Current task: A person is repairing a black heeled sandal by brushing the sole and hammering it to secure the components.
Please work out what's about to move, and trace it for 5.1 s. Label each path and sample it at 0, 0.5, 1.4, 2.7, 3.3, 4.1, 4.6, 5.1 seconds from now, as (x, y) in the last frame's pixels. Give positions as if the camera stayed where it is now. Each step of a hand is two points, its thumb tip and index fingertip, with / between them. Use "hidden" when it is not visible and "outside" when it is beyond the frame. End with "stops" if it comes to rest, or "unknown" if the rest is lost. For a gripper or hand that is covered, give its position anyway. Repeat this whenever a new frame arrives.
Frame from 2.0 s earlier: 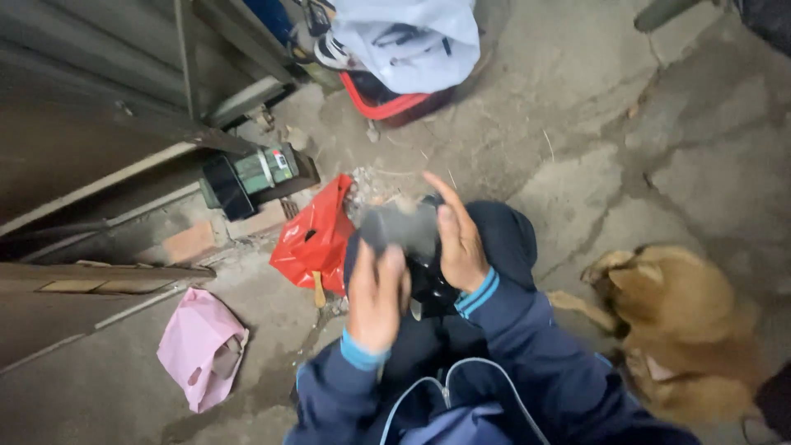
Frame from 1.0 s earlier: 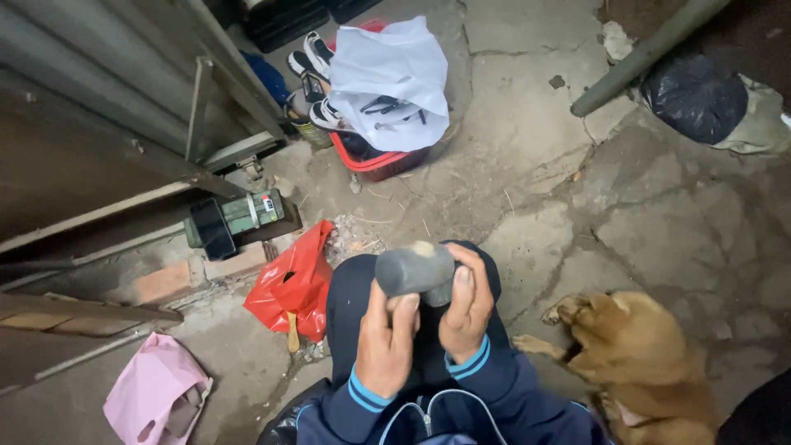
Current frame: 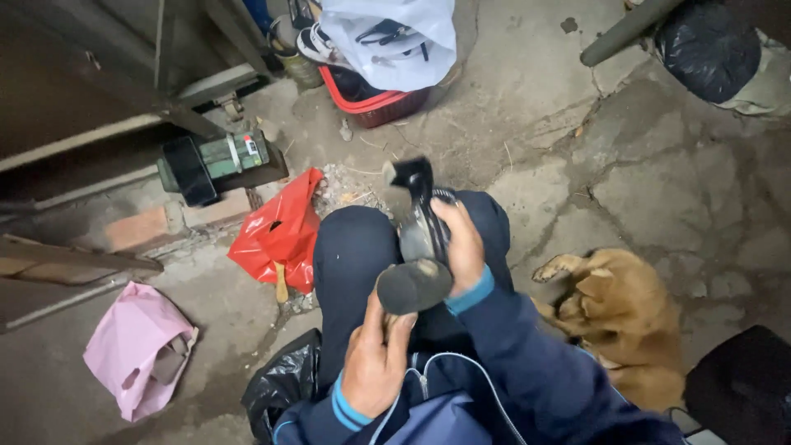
rubber mallet with wooden handle: (412, 290) (382, 216) (366, 214) (387, 217) (413, 249) (420, 250) (395, 215) (396, 205)
black heeled sandal with decorated strap: (421, 216) (402, 207) (396, 223) (416, 212) (421, 199) (429, 195) (418, 199) (411, 200)
left hand: (405, 315)/(390, 270) (389, 250)/(366, 219) (366, 231)/(358, 208) (386, 236)/(368, 207) (415, 266)/(391, 232) (419, 265)/(392, 228) (400, 242)/(393, 229) (398, 235)/(379, 202)
right hand: (437, 205)/(427, 213) (411, 196)/(412, 182) (409, 228)/(401, 200) (419, 185)/(413, 167) (432, 175)/(424, 164) (438, 169)/(418, 178) (427, 168)/(419, 169) (424, 172)/(411, 157)

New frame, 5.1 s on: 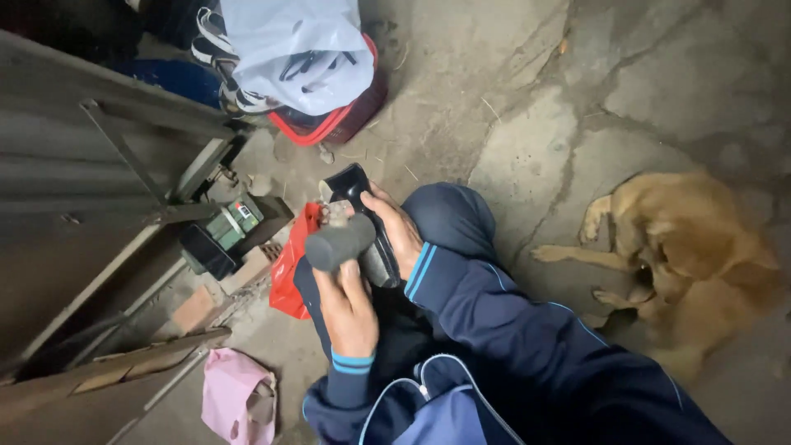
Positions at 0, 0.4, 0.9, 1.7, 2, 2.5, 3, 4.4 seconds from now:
rubber mallet with wooden handle: (340, 245) (352, 270) (332, 260) (336, 283) (307, 288) (330, 269) (367, 248) (357, 257)
black heeled sandal with decorated strap: (368, 222) (374, 220) (368, 227) (368, 237) (381, 241) (412, 242) (477, 244) (445, 174)
yellow wooden shoe brush: (316, 318) (316, 318) (316, 318) (316, 318) (316, 318) (316, 318) (316, 318) (321, 276)
left hand: (348, 274)/(325, 246) (358, 283)/(329, 255) (342, 282)/(320, 256) (343, 298)/(330, 268) (322, 307)/(312, 278) (379, 296)/(320, 259) (393, 273)/(361, 236) (331, 290)/(330, 287)
right hand: (365, 193)/(356, 178) (369, 191)/(364, 177) (369, 205)/(367, 185) (360, 224)/(353, 192) (376, 217)/(374, 205) (429, 193)/(416, 211) (519, 247)/(522, 195) (471, 184)/(492, 169)

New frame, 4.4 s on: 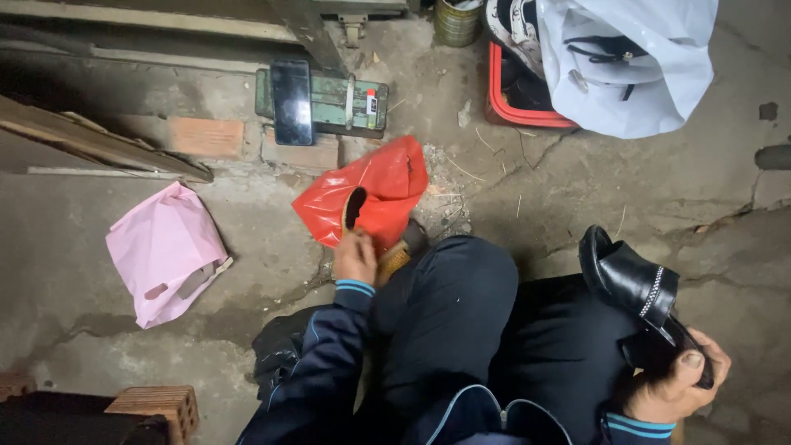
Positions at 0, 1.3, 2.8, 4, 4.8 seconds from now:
black heeled sandal with decorated strap: (640, 300) (660, 368) (658, 349) (641, 365) (655, 424)
yellow wooden shoe brush: (353, 213) (569, 280) (620, 303) (632, 376) (614, 373)
left hand: (364, 241)/(363, 237) (580, 351)/(584, 300) (596, 345)/(588, 338) (613, 398)/(617, 386) (589, 400)/(600, 408)
right hand: (693, 355)/(687, 339) (626, 390)/(685, 380) (654, 377)/(689, 359) (625, 424)/(683, 400) outside/(681, 439)

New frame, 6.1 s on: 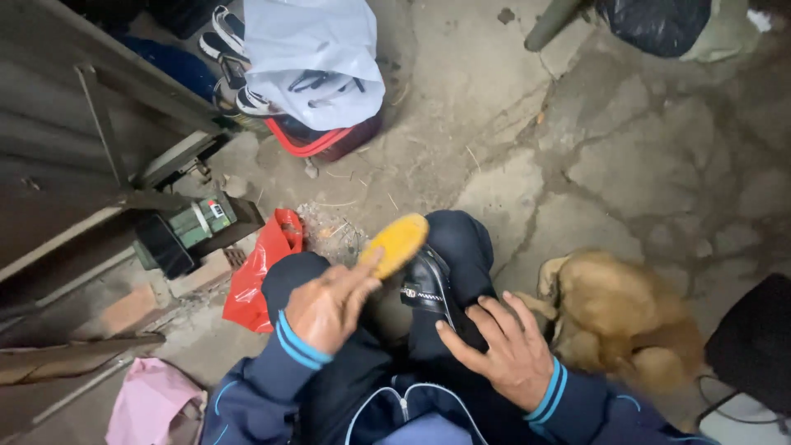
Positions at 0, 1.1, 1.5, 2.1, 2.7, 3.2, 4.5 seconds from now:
black heeled sandal with decorated strap: (435, 297) (487, 269) (512, 245) (495, 239) (478, 226) (486, 252) (411, 235)
yellow wooden shoe brush: (393, 247) (390, 253) (424, 221) (418, 225) (502, 286) (363, 214) (417, 297)
left hand: (376, 294)/(385, 272) (394, 284)/(395, 255) (429, 259)/(425, 227) (430, 279)/(430, 246) (466, 325)/(492, 294) (379, 260)/(375, 233) (398, 349)/(396, 314)
right hand: (476, 329)/(440, 323) (496, 329)/(522, 284) (543, 274)/(527, 278) (555, 263)/(505, 255) (566, 261)/(499, 257) (558, 284)/(523, 262) (421, 315)/(440, 258)

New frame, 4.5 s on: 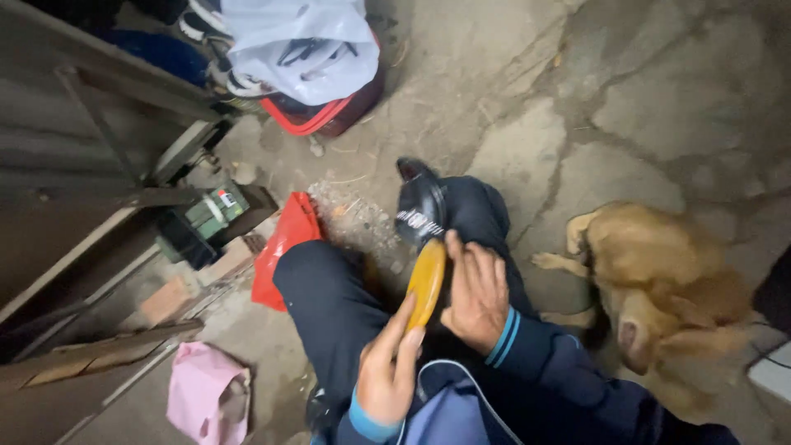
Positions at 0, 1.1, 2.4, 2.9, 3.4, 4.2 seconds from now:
black heeled sandal with decorated strap: (423, 213) (438, 226) (436, 170) (447, 170) (458, 174) (451, 176)
yellow wooden shoe brush: (426, 284) (403, 253) (380, 254) stops
red plastic bag: (284, 241) (284, 241) (284, 241) (289, 254) (299, 260) (290, 251)
left hand: (417, 333)/(412, 297) (425, 274)/(422, 245) (356, 277)/(356, 276) (373, 297)/(375, 295) (312, 314)/(310, 315) (293, 313)/(292, 317)
right hand: (440, 295)/(455, 235) (428, 291)/(465, 239) (446, 210)/(471, 164) (452, 211)/(479, 166) (465, 218)/(491, 171) (455, 217)/(486, 174)

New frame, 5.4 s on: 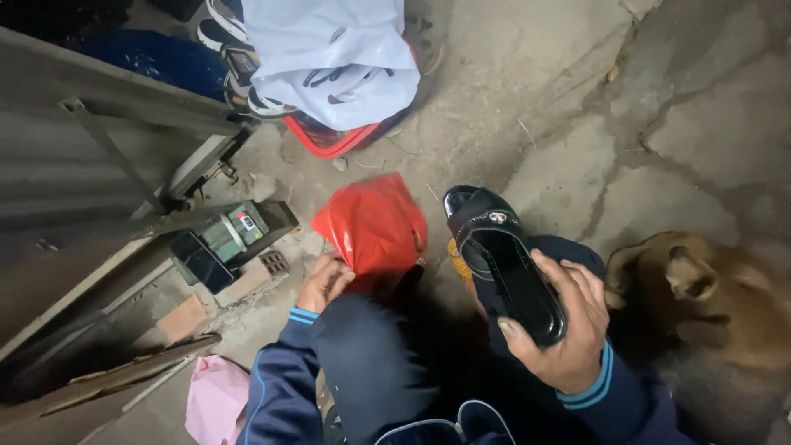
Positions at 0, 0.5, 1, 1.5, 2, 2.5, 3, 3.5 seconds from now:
black heeled sandal with decorated strap: (503, 262) (494, 259) (499, 257) (517, 239) (501, 239) (430, 233) (244, 359) (263, 337)
red plastic bag: (371, 226) (346, 236) (268, 258) (261, 362) (289, 334) (247, 361) stops
left hand: (347, 271)/(346, 275) (316, 243)/(309, 265) (231, 286)/(215, 318) (246, 440)/(256, 434) (299, 384)/(298, 401) (281, 345)/(285, 332) (268, 376)/(278, 375) (273, 329)/(285, 325)
right hand: (503, 318)/(537, 260) (496, 316)/(530, 258) (505, 311)/(536, 256) (535, 293)/(556, 238) (522, 292)/(538, 240) (461, 301)/(472, 235) outside/(258, 389) (584, 274)/(599, 238)

